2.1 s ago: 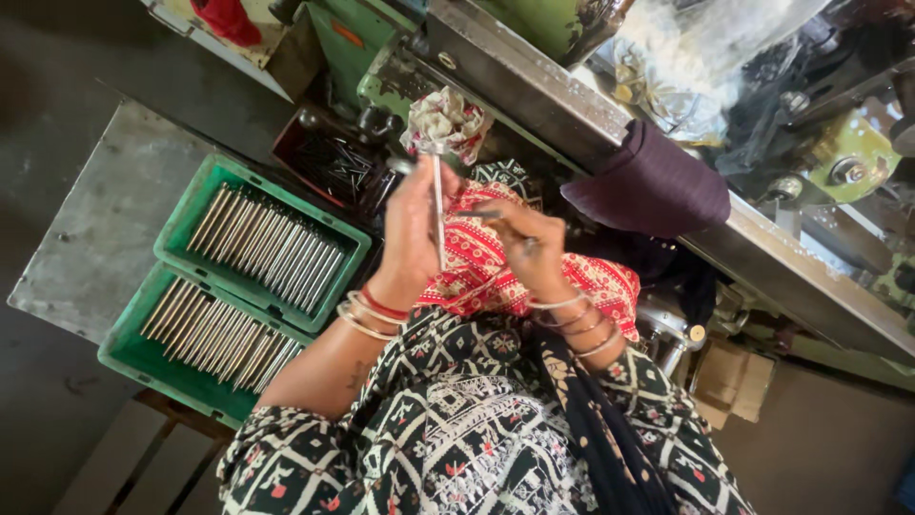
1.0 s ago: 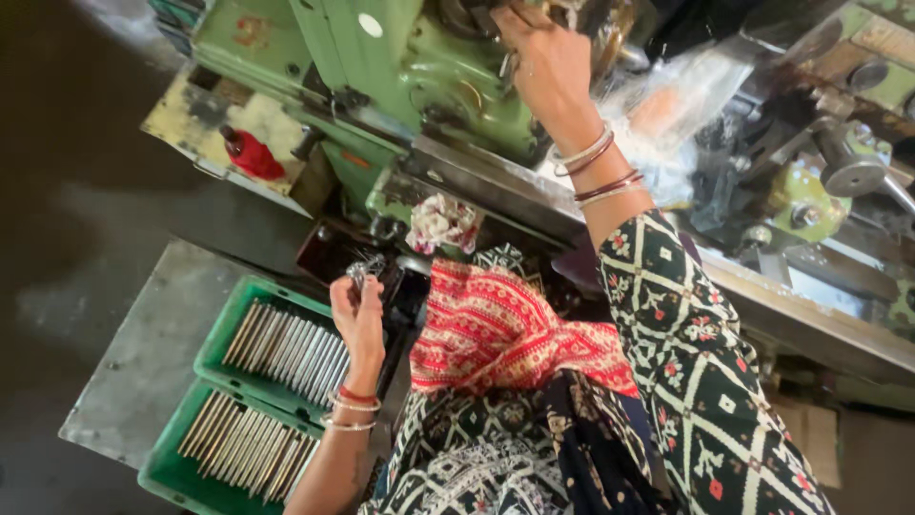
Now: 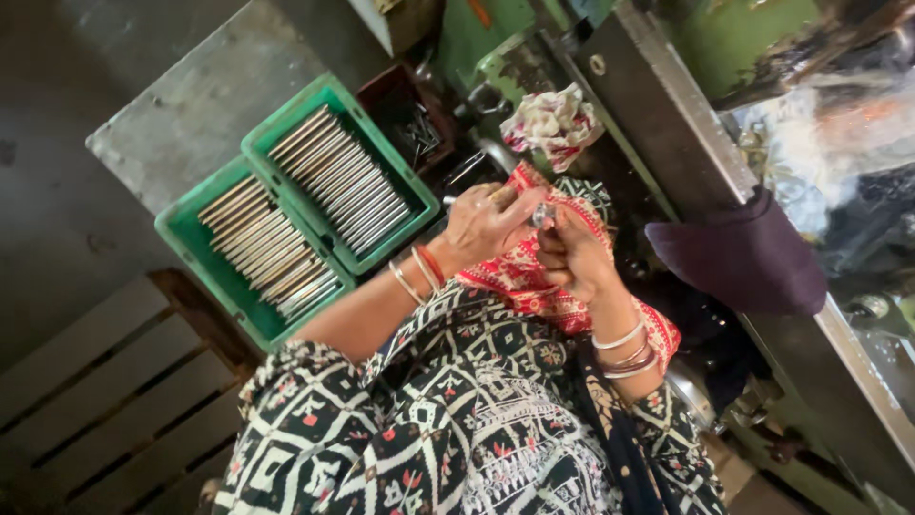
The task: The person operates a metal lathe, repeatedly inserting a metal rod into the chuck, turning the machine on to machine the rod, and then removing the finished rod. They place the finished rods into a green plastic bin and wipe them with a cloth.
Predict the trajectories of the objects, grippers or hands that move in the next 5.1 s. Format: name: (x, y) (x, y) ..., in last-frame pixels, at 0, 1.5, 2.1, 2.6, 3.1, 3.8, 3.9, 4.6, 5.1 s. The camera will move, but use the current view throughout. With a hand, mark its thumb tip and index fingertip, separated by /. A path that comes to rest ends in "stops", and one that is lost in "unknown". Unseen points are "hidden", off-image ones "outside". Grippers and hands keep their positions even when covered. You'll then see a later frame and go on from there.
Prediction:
steel rod: (493, 207) (379, 226) hidden hidden hidden hidden hidden hidden hidden
steel rod: hidden hidden hidden (298, 285) (466, 187) (621, 245) (619, 248) outside outside
metal lathe dog clamp: (543, 216) (607, 194) (618, 202) (614, 206) (598, 238) (657, 281) (654, 285) outside outside
left hand: (532, 229)/(536, 201) (370, 235)/(379, 232) (329, 233)/(337, 228) (315, 291)/(312, 277) (468, 202)/(476, 188) (659, 292)/(673, 264) (667, 305)/(681, 277) outside outside
right hand: (559, 213)/(551, 228) (617, 213)/(607, 217) (624, 220)/(616, 226) (620, 228)/(610, 232) (609, 239)/(597, 246) (664, 273)/(648, 280) (647, 283)/(639, 295) (882, 361)/(867, 361) outside

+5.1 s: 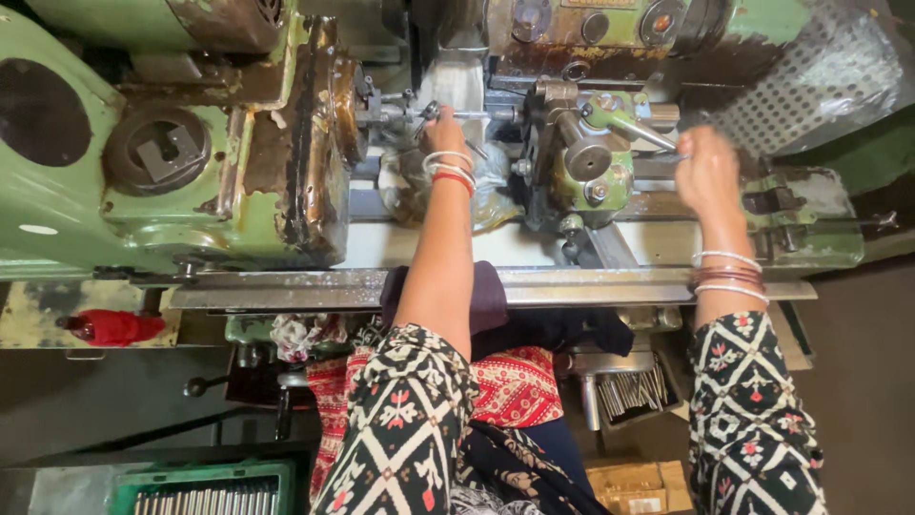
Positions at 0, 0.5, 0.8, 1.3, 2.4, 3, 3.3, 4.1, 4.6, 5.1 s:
steel rod: (455, 114) (442, 130) (436, 138) (438, 137) (452, 145) hidden hidden hidden hidden hidden
steel rod: (457, 140) (449, 118) (443, 125) (445, 120) (452, 125) hidden hidden hidden hidden hidden
metal lathe dog clamp: (427, 113) (413, 98) (412, 116) (409, 114) (410, 124) hidden hidden hidden hidden hidden
metal lathe dog clamp: (407, 110) hidden hidden hidden hidden hidden hidden (83, 482) (111, 487) (119, 470)
metal handwheel with handle: (612, 360) (612, 360) (612, 360) (612, 360) (612, 360) (612, 360) (612, 360) (581, 391) (585, 401) (587, 397)
left hand: (441, 77)/(451, 107) (422, 62)/(423, 74) (412, 75)/(420, 82) (406, 76)/(420, 81) (406, 85)/(426, 86) (477, 186)/(451, 163) (445, 195)/(425, 181) (105, 491)/outside (122, 503)/outside (139, 485)/(125, 514)
right hand: (687, 124)/(687, 124) (662, 142)/(665, 149) (679, 124)/(681, 129) (681, 124)/(683, 129) (685, 170)/(679, 138) (843, 322)/(851, 309) (679, 328)/(688, 314) (553, 381)/(566, 387) (561, 391)/(581, 395) (570, 391)/(594, 389)

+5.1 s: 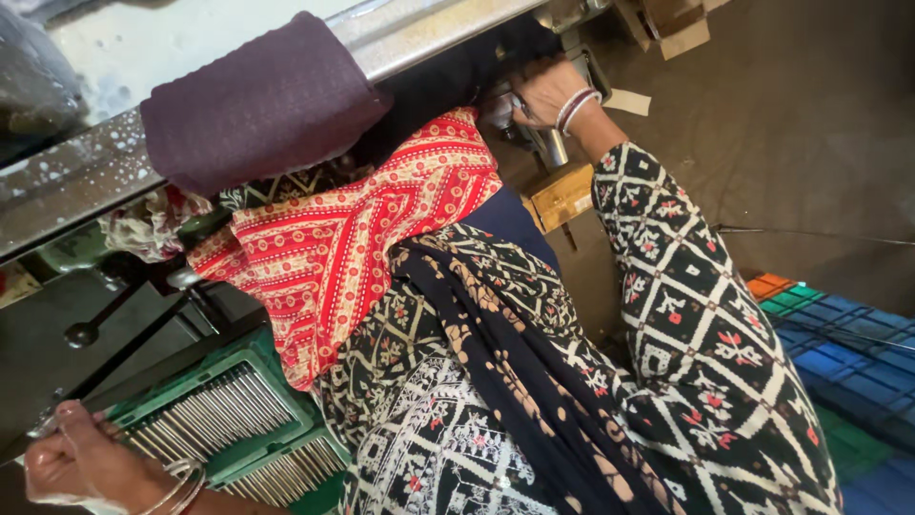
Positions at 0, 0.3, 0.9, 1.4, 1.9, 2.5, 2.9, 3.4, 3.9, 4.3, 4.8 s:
steel rod: hidden hidden (229, 277) (228, 323) (258, 309) (247, 350) (274, 365) hidden hidden hidden hidden
steel rod: hidden hidden hidden hidden hidden hidden hidden (325, 428) (247, 454) (284, 287) (263, 261)
metal lathe dog clamp: (47, 419) (55, 412) (220, 284) (242, 261) (267, 257) (211, 177) (224, 184) (218, 211) (248, 185) (252, 223) (309, 213)
metal handwheel with handle: (526, 103) (532, 102) (541, 64) stops
left hand: (85, 418)/(95, 446) (88, 408)/(100, 440) (242, 283)/(215, 282) (251, 281)/(196, 282) (276, 271)/(227, 263) (258, 340)/(237, 332) (280, 381)/(268, 374) (330, 414)/(319, 411) (213, 450)/(208, 444) (274, 259)/(224, 219) (328, 221)/(283, 211)
right hand: (506, 104)/(531, 90) (526, 108)/(543, 89) (335, 204)/(335, 205) (252, 225)/(262, 232) (269, 244)/(275, 252) (241, 173)/(243, 173) (248, 183)/(255, 185) (244, 212)/(261, 215) (276, 185)/(287, 192) (294, 210)/(302, 224) (321, 187)/(335, 188)

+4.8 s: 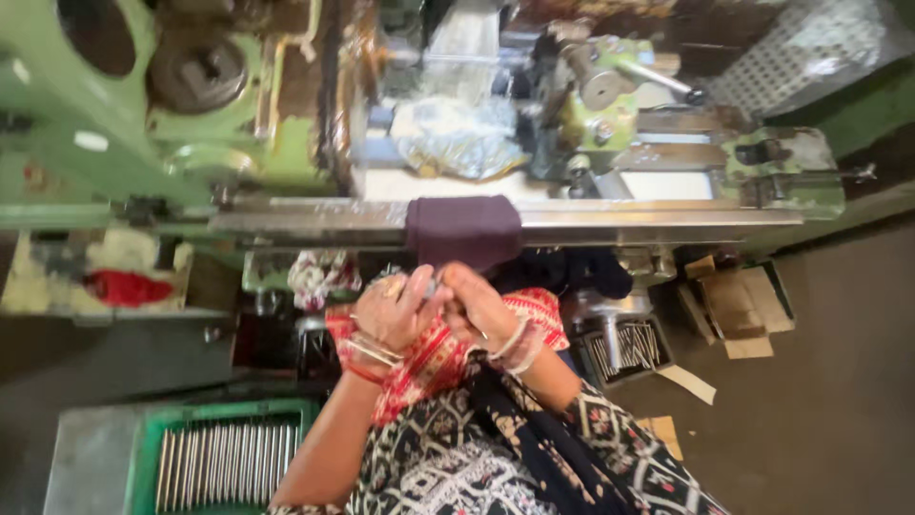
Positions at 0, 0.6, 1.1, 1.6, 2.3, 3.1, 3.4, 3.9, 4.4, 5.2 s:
steel rod: (455, 59) (455, 59) (455, 59) (455, 59) (455, 59) (475, 79) (472, 78) stops
steel rod: (400, 292) (464, 225) (493, 48) (484, 37) (481, 40) (480, 45) (476, 44) (469, 40) (471, 42) (480, 50)
metal lathe dog clamp: (433, 286) (520, 262) (466, 17) (454, 19) (450, 23) (448, 34) (442, 36) (435, 36) (431, 41) (439, 48)
tailstock lever with black knob: (658, 79) (658, 79) (653, 57) (647, 59) (646, 62) (648, 67) (653, 68) (655, 69) (640, 80) (651, 76)
left hand: (448, 288)/(430, 267) (516, 251)/(498, 253) outside/(483, 13) outside/(457, 10) (449, 3)/(453, 19) (450, 12)/(463, 29) (439, 12)/(455, 21) (432, 11)/(439, 11) (423, 16)/(438, 14) (430, 26)/(444, 25)
right hand: (443, 282)/(450, 287) (547, 234)/(540, 257) (712, 35)/(714, 22) (685, 56)/(684, 52) (683, 62)/(682, 57) (681, 72)/(684, 67) (680, 72)/(684, 67) (682, 70)/(684, 65) (668, 101)/(671, 93) (682, 90)/(683, 76)

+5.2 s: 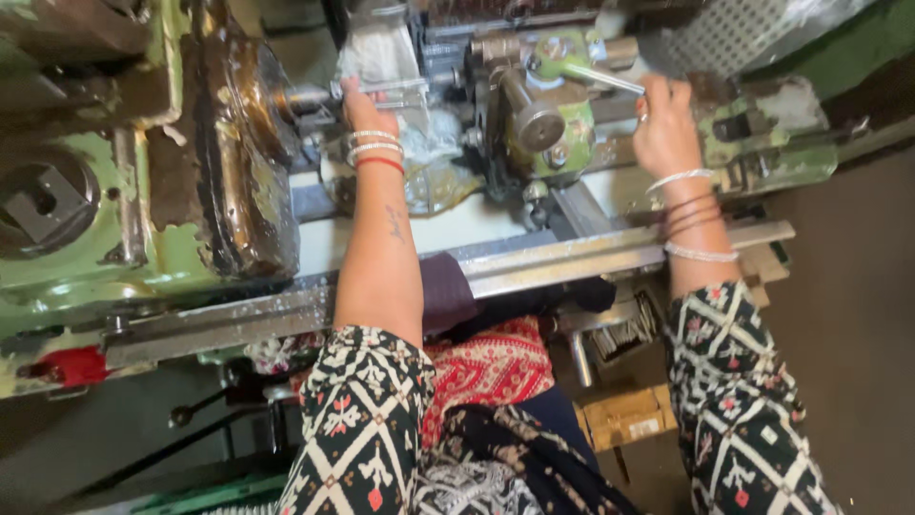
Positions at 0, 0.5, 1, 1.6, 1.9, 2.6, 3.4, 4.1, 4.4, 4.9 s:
steel rod: (389, 104) (333, 166) (245, 264) outside outside outside outside hidden hidden hidden
metal lathe dog clamp: hidden hidden (251, 254) (268, 479) (252, 481) (308, 399) (310, 388) (318, 383) (316, 411) (311, 406)
left hand: (326, 59)/(345, 51) (437, 104)/(426, 109) (276, 267)/(231, 261) (271, 496)/(238, 494) (261, 498)/(221, 497) (279, 514)/(272, 503) outside outside outside outside
right hand: (640, 99)/(640, 80) (808, 205)/(806, 195) (658, 295)/(657, 275) (283, 456)/(276, 461) (271, 455)/(279, 464) (322, 402)/(324, 407) (330, 393)/(335, 396) (334, 394)/(355, 406) (331, 416)/(347, 423) (330, 404)/(335, 411)

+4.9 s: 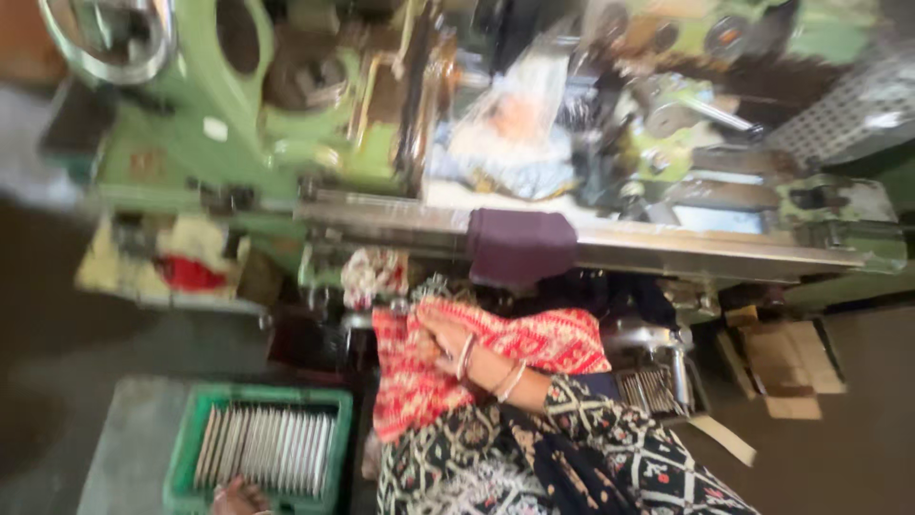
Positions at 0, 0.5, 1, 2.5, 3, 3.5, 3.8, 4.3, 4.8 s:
steel rod: (377, 441) (452, 317) (465, 318) (519, 149) (560, 98) (550, 85) stops
metal lathe dog clamp: (403, 306) (457, 279) (472, 275) (520, 128) (535, 69) (524, 64) stops
left hand: (266, 443)/(263, 434) (459, 292)/(454, 266) (471, 283)/(470, 268) (564, 126)/(533, 157) (553, 51)/(549, 65) (531, 38)/(537, 56) (524, 38)/(530, 57) (521, 40)/(520, 57) (521, 41)/(523, 61)
right hand: (419, 309)/(421, 316) (475, 286)/(470, 298) (496, 278)/(493, 281) (707, 214)/(706, 215) (745, 109)/(748, 102) (741, 109)/(741, 99) (741, 113)/(740, 100) (741, 118)/(741, 102) (741, 121)/(741, 103)

